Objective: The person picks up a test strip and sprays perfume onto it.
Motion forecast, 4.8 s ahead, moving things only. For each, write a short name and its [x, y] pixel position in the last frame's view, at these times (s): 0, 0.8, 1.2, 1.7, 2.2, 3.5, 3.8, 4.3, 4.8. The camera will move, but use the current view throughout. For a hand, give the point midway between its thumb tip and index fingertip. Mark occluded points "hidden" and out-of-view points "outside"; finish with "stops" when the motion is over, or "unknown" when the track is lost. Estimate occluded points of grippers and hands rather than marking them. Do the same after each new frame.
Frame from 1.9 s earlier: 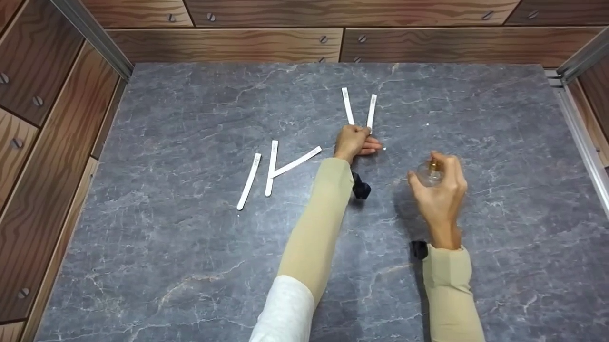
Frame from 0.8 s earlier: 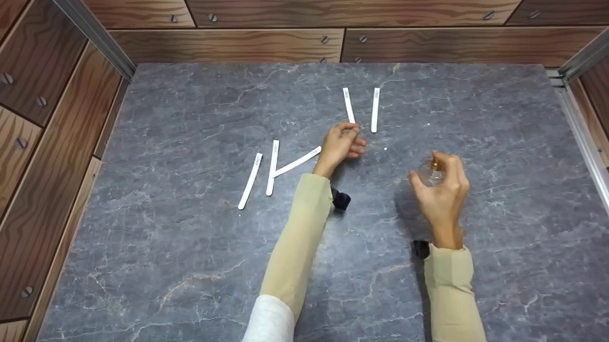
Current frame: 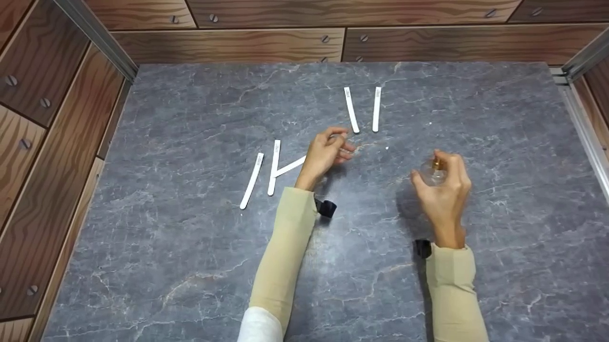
white paper test strip: [275, 167] [275, 167] [275, 167] [275, 167] [275, 167] [275, 167] [275, 167] [267, 165] [263, 154]
left hand: [354, 139] [328, 147] [316, 151] [302, 155] [292, 159] [283, 163] [284, 161] [287, 165] [296, 174]

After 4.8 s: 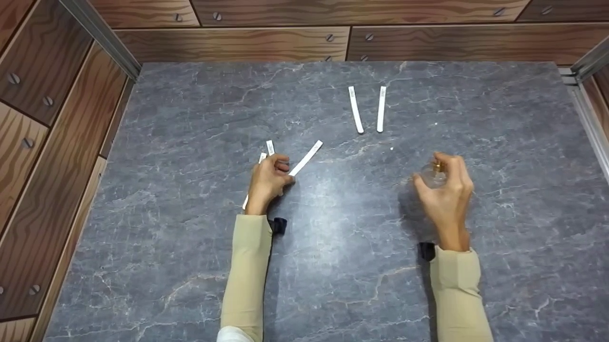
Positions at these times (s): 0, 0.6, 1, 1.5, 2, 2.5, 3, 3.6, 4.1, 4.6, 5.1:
small glass perfume bottle with gold nozzle: [439, 175] [436, 175] [437, 175] [435, 175] [432, 176] [423, 177] stops
white paper test strip: [304, 162] [300, 158] [299, 159] [313, 153] [334, 159] [350, 163] [360, 172] stops
left hand: [300, 175] [298, 177] [298, 178] [310, 179] [337, 187] [353, 195] [358, 200] stops
right hand: [431, 169] [431, 170] [431, 169] [429, 170] [427, 173] [417, 174] stops

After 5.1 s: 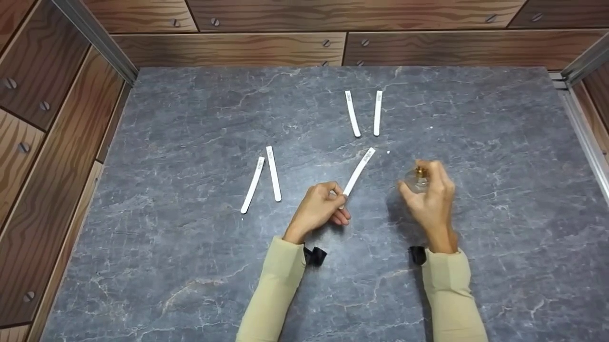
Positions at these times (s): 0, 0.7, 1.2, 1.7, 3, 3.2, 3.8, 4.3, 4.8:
small glass perfume bottle with gold nozzle: [421, 181] [421, 180] [424, 179] [427, 180] [431, 180] [430, 178] [437, 178] stops
white paper test strip: [357, 174] [358, 173] [358, 174] [358, 175] [358, 175] [353, 172] [342, 139] [336, 122] [328, 115]
left hand: [354, 204] [354, 205] [354, 205] [354, 206] [353, 206] [350, 202] [349, 171] [348, 157] [344, 146]
right hand: [415, 178] [415, 179] [418, 175] [420, 176] [427, 175] [425, 174] [432, 174] stops

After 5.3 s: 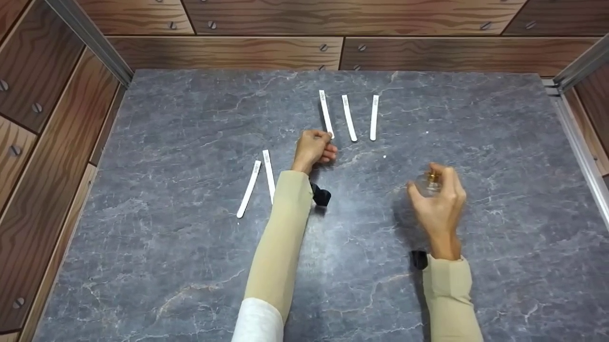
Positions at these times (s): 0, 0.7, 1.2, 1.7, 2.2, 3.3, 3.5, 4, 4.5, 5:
left hand: [340, 143] [331, 142] [323, 152] [309, 160] [290, 168] [272, 184] [273, 184] [276, 187] [281, 193] [280, 194]

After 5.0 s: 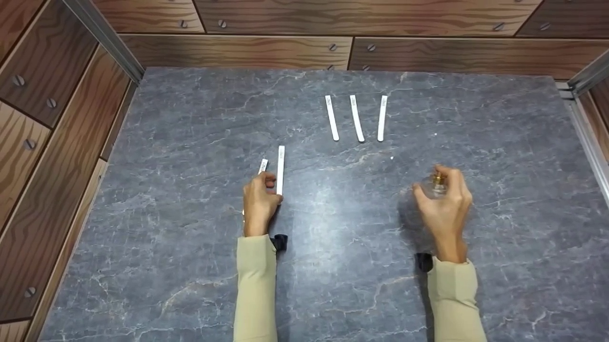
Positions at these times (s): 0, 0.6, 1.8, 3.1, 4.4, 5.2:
white paper test strip: [280, 173] [301, 170] [353, 175] [366, 178] stops
left hand: [286, 193] [292, 190] [352, 196] [364, 198] stops

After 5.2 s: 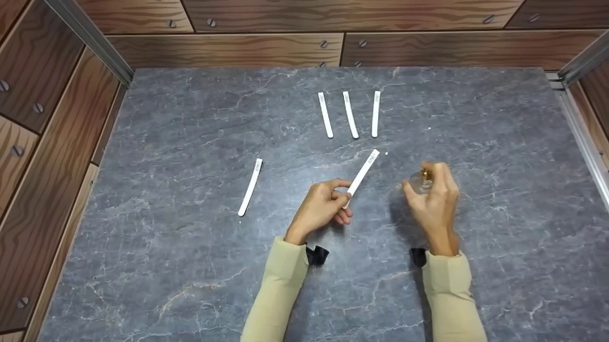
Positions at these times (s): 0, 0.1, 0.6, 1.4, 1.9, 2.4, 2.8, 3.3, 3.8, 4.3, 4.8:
white paper test strip: [361, 176] [360, 176] [361, 178] [325, 139] [305, 126] [301, 125] [305, 123] [309, 117] stops
left hand: [360, 195] [360, 195] [360, 195] [328, 158] [313, 146] [309, 144] [308, 137] [310, 143] [303, 151] [288, 164] [283, 172]

